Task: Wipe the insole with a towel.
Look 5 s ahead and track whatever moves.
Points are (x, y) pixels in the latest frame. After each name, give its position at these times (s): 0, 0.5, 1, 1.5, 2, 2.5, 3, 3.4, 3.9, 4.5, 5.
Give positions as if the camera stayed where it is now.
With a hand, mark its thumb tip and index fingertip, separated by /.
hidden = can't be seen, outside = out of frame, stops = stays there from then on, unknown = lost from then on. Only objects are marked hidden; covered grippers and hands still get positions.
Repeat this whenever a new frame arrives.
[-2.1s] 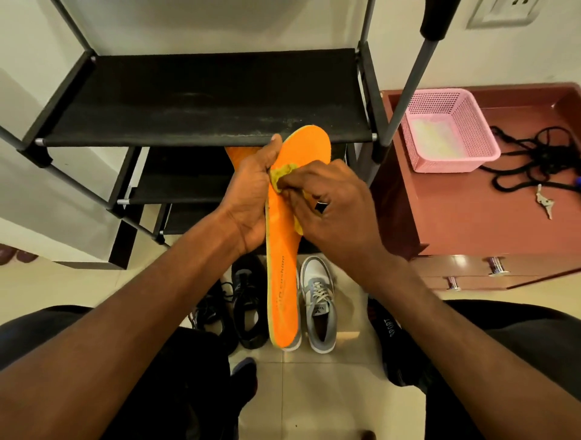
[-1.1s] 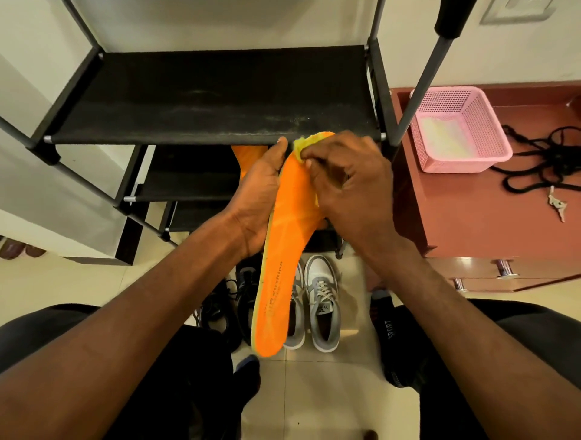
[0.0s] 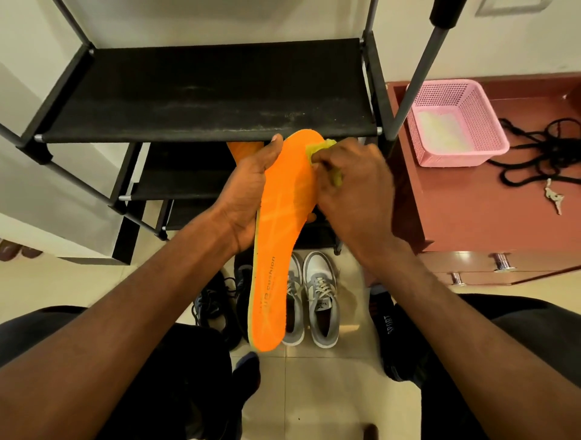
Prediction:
orange insole: (279, 234) (277, 229) (281, 229) (282, 227) (289, 228) (296, 231) (283, 236) (294, 238) (291, 230) (280, 223) (282, 211)
small yellow cloth: (322, 149) (281, 171) (286, 163) (290, 161) (302, 156) (325, 147) (300, 150) (331, 139) (331, 133) (324, 136) (329, 128)
left hand: (280, 141)/(308, 159) (275, 141)/(312, 162) (276, 139)/(316, 160) (277, 139)/(314, 158) (282, 139)/(317, 156) (284, 141)/(313, 154) (288, 147)/(322, 164) (291, 144)/(328, 164) (295, 144)/(322, 157) (279, 133)/(307, 146) (287, 125)/(313, 139)
right hand: (319, 165)/(315, 156) (285, 183)/(280, 177) (289, 177)/(284, 170) (292, 172)/(287, 165) (304, 170)/(299, 163) (324, 154)/(318, 147) (305, 159)/(302, 150) (331, 145)/(329, 134) (336, 135)/(333, 129) (327, 145)/(323, 140) (329, 143)/(325, 128)

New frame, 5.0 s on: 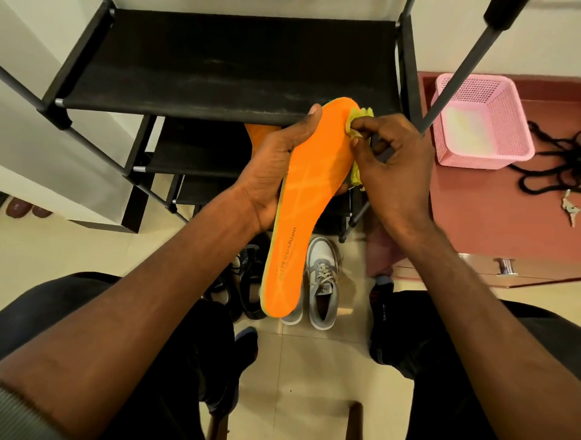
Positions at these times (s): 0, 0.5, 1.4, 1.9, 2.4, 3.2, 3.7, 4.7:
orange insole: (301, 201) (309, 201) (303, 213) (297, 210) (297, 202) (300, 214) (297, 209) (296, 204)
small yellow cloth: (357, 122) (361, 122) (337, 125) (290, 165) (299, 162) (346, 120) (326, 136) (296, 157)
left hand: (317, 115)/(339, 131) (313, 114)/(342, 136) (313, 133)/(344, 152) (304, 114)/(338, 149) (288, 109)/(332, 138) (309, 119)/(348, 143) (309, 120)/(347, 142) (289, 111)/(334, 139)
right hand: (355, 136)/(353, 120) (358, 139)/(359, 121) (338, 141)/(336, 130) (296, 181)/(290, 171) (306, 174)/(298, 167) (348, 134)/(346, 125) (328, 148)/(325, 140) (303, 168)/(297, 162)

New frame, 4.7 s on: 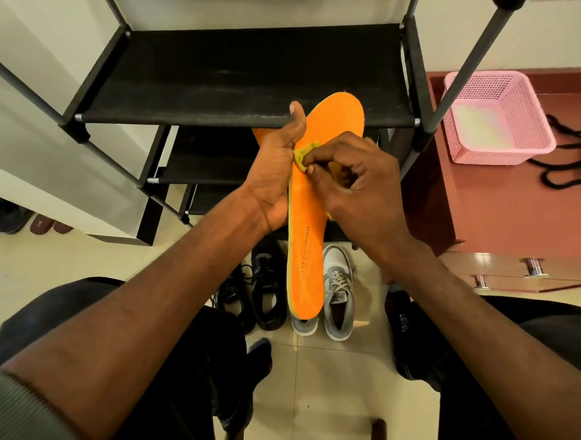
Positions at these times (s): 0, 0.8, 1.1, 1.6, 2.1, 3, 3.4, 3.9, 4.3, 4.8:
orange insole: (307, 203) (304, 204) (321, 223) (310, 216) (309, 219) (299, 223) (300, 222) (304, 207) (309, 204) (339, 197)
small yellow cloth: (305, 155) (300, 170) (367, 122) (355, 132) (375, 150) (363, 167) (362, 144) (348, 158) (336, 168) (355, 152)
left hand: (297, 109)/(342, 137) (291, 118)/(340, 136) (322, 132)/(353, 151) (311, 125)/(342, 146) (326, 135)/(342, 115) (345, 146)/(342, 150) (329, 131)/(345, 137) (315, 123)/(340, 136) (312, 121)/(333, 133) (336, 113)/(358, 130)
right hand: (312, 166)/(306, 160) (308, 177)/(303, 171) (374, 128)/(369, 119) (356, 142)/(358, 131) (378, 136)/(373, 121) (361, 146)/(357, 142) (361, 146)/(363, 134) (360, 164)/(349, 145) (351, 178)/(338, 160) (376, 176)/(375, 181)

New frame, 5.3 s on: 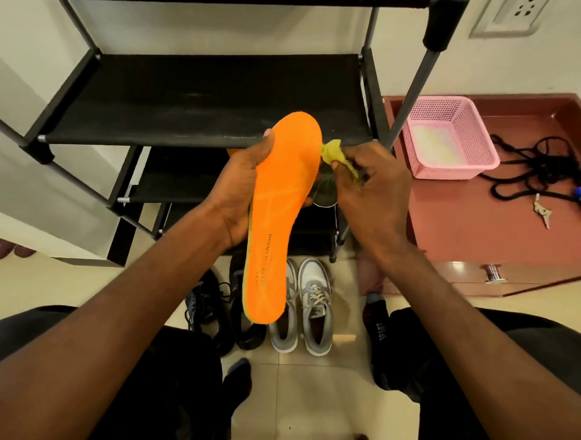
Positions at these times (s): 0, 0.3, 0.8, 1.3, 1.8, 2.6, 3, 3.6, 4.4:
orange insole: (275, 214) (281, 217) (283, 225) (284, 231) (270, 227) (279, 223) (287, 243) (293, 240) (290, 247)
small yellow cloth: (336, 155) (303, 186) (304, 195) (334, 167) (305, 189) (312, 188) (345, 163) (335, 168) (318, 174)
left hand: (274, 134)/(292, 148) (270, 140)/(290, 152) (274, 151)/(291, 164) (297, 157)/(315, 172) (277, 147)/(301, 160) (268, 147)/(286, 160) (293, 162)/(312, 176) (296, 162)/(322, 178) (296, 163)/(335, 181)
right hand: (338, 162)/(337, 149) (311, 192)/(306, 178) (310, 200)/(301, 187) (341, 174)/(334, 163) (318, 193)/(305, 180) (323, 194)/(312, 180) (351, 165)/(342, 153) (339, 174)/(334, 160) (323, 176)/(322, 159)

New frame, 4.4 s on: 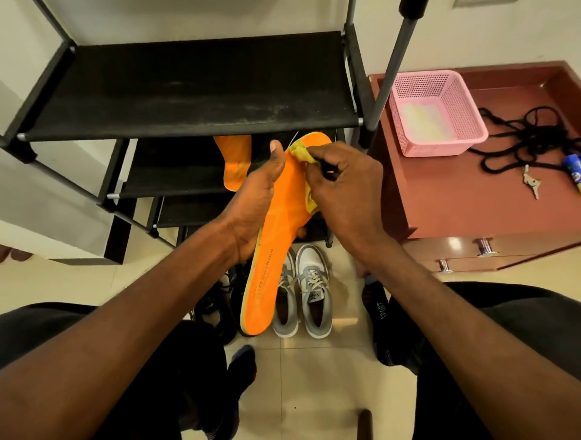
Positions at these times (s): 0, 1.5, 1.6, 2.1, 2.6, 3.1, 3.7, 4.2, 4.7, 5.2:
orange insole: (280, 230) (276, 231) (274, 228) (278, 231) (269, 228) (255, 226) (257, 202) (267, 177) (289, 158) (307, 163)
small yellow cloth: (303, 156) (312, 141) (303, 151) (316, 129) (297, 135) (285, 144) (285, 179) (324, 143) (306, 118) (311, 133)
left hand: (280, 145)/(320, 162) (269, 148)/(302, 159) (262, 146)/(298, 160) (269, 144)/(302, 159) (247, 136)/(296, 156) (257, 146)/(285, 156) (247, 125)/(277, 140) (274, 114)/(285, 128) (285, 76)/(316, 105) (286, 103)/(335, 130)
right hand: (308, 158)/(307, 141) (318, 140)/(314, 128) (308, 155)/(303, 141) (318, 133)/(316, 116) (307, 142)/(299, 124) (306, 149)/(289, 136) (282, 168)/(279, 155) (328, 136)/(322, 123) (312, 130)/(310, 110) (328, 144)/(316, 127)

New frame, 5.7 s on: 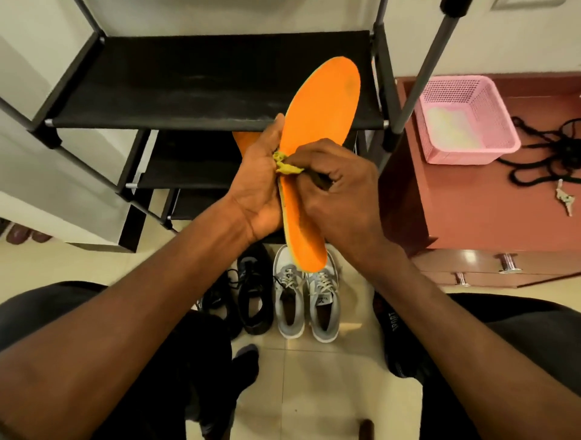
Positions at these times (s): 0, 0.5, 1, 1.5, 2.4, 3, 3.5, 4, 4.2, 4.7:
orange insole: (298, 176) (308, 166) (299, 144) (299, 163) (299, 152) (306, 159) (307, 171) (304, 178) (298, 176) (293, 171)
small yellow cloth: (287, 165) (311, 146) (286, 168) (295, 150) (295, 130) (313, 114) (328, 117) (330, 110) (315, 126) (302, 139)
left hand: (282, 121)/(324, 138) (288, 121)/(329, 138) (279, 117)/(325, 135) (284, 122)/(327, 138) (284, 116)/(329, 131) (276, 117)/(322, 130) (281, 118)/(318, 137) (292, 126)/(320, 138) (280, 127)/(308, 134) (275, 123)/(309, 134)
right hand: (307, 170)/(291, 159) (327, 150)/(316, 137) (307, 168)/(292, 159) (314, 153)/(298, 142) (316, 143)/(301, 127) (334, 127)/(321, 109) (342, 128)/(332, 111) (342, 118)/(332, 103) (333, 130)/(320, 117) (320, 148)/(304, 132)

